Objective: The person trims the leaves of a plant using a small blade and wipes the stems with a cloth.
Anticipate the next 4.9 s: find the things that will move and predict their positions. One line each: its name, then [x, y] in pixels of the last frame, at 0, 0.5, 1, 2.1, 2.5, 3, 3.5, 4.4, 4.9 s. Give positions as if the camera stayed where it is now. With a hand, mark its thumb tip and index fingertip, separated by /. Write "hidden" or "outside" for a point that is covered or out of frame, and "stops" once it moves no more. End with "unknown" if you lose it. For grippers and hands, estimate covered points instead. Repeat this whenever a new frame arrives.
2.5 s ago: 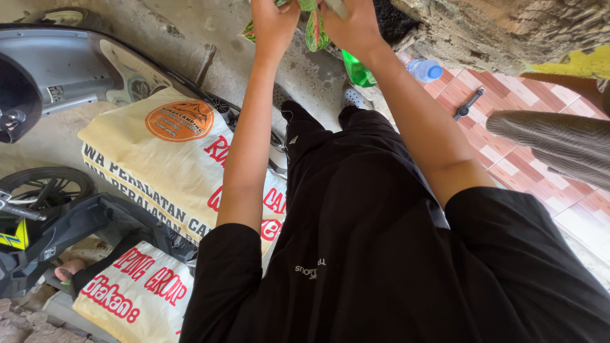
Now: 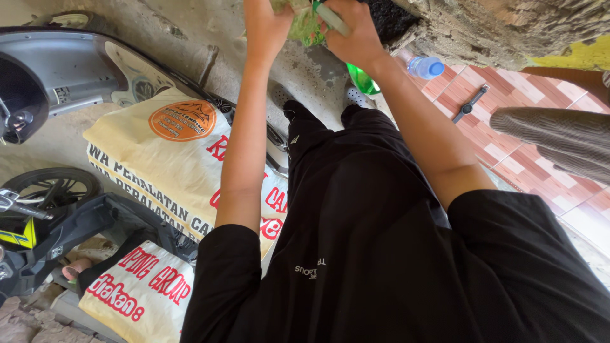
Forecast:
green spray bottle: [353, 55] [351, 59] [350, 58] [355, 60] [371, 86] [398, 84] [377, 91] [364, 85] [365, 85]
right hand: [333, 29]/[322, 22] [331, 32]/[317, 25] [331, 30]/[318, 23] [341, 37]/[328, 26] [360, 66]/[355, 49] [400, 71]/[394, 55] [368, 74]/[364, 67] [346, 67]/[345, 64] [352, 70]/[349, 61]

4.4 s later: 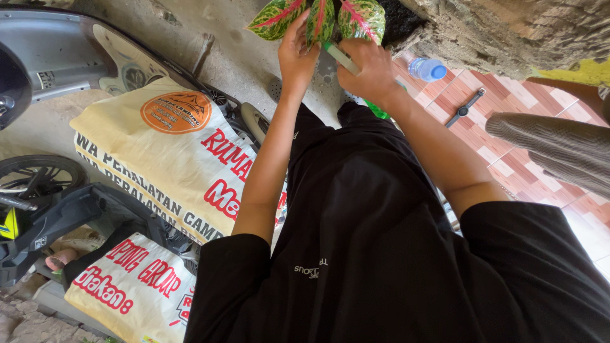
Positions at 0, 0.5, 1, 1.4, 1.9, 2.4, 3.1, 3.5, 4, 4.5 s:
green spray bottle: [362, 84] [363, 83] [366, 74] [366, 66] [372, 69] [370, 78] [363, 52] [363, 50] [362, 50] [356, 52]
left hand: [319, 44]/[307, 11] [321, 44]/[309, 13] [320, 47]/[314, 14] [321, 47]/[314, 15] [318, 48]/[325, 15] [320, 23]/[321, 1] outside outside stops
right hand: [344, 64]/[344, 61] [350, 67]/[348, 58] [352, 58]/[350, 47] [351, 45]/[349, 31] [358, 46]/[355, 34] [359, 58]/[355, 43] [332, 36]/[333, 23] [333, 37]/[331, 23] [333, 28]/[331, 19] [340, 24]/[334, 18]

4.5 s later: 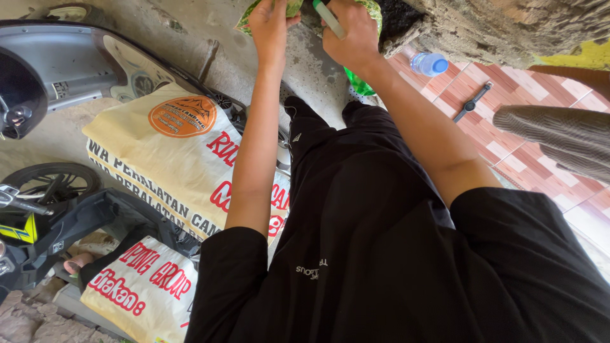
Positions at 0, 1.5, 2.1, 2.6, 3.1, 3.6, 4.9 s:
green spray bottle: [351, 55] [351, 99] [330, 96] [345, 79] [364, 63] [365, 60] [347, 66]
left hand: outside [271, 61]/[258, 49] [280, 46]/[281, 40] [281, 43]/[282, 36] [282, 33]/[280, 26] [300, 24]/[279, 13] [293, 19]/[294, 17]
right hand: [333, 28]/[327, 23] [323, 84]/[318, 75] [302, 83]/[298, 72] [315, 65]/[309, 56] [337, 45]/[330, 38] [336, 49]/[329, 42] [319, 44]/[313, 40]

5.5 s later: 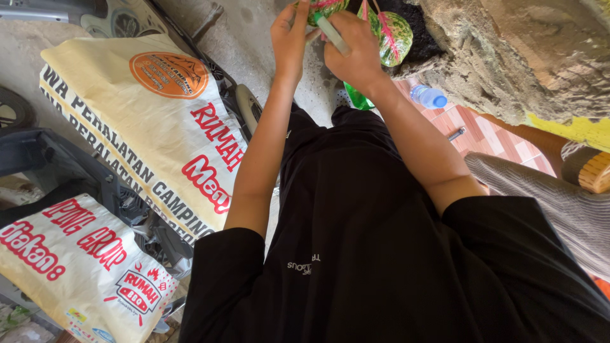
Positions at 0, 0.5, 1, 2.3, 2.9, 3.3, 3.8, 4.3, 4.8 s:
green spray bottle: [353, 72] [343, 68] [352, 69] [364, 65] [372, 61] [375, 62] [381, 58] [379, 50] [360, 38]
left hand: [302, 5]/[314, 6] [288, 6]/[306, 11] [322, 10]/[322, 5] outside outside outside outside outside outside
right hand: [332, 39]/[325, 37] [321, 39]/[317, 37] [332, 35]/[328, 34] [355, 27]/[352, 23] [355, 8]/[358, 9] [364, 19]/[361, 16] [371, 18]/[367, 15] [370, 11]/[363, 6] [335, 5]/outside

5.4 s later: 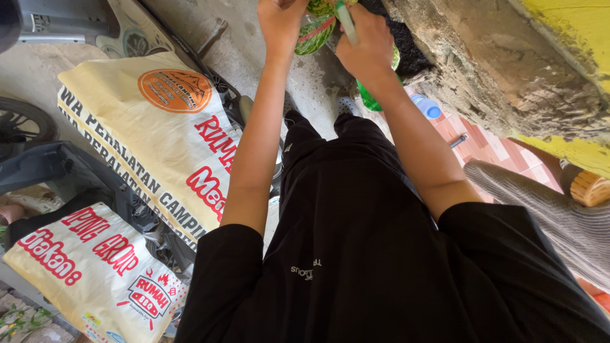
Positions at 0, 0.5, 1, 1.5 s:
green spray bottle: [366, 65] [365, 74] [384, 84] [440, 100]
left hand: outside outside [296, 8]/outside [259, 90]/[260, 91]
right hand: [349, 32]/[345, 19] [342, 44]/[339, 39] [377, 53]/[368, 47] [441, 75]/[432, 64]

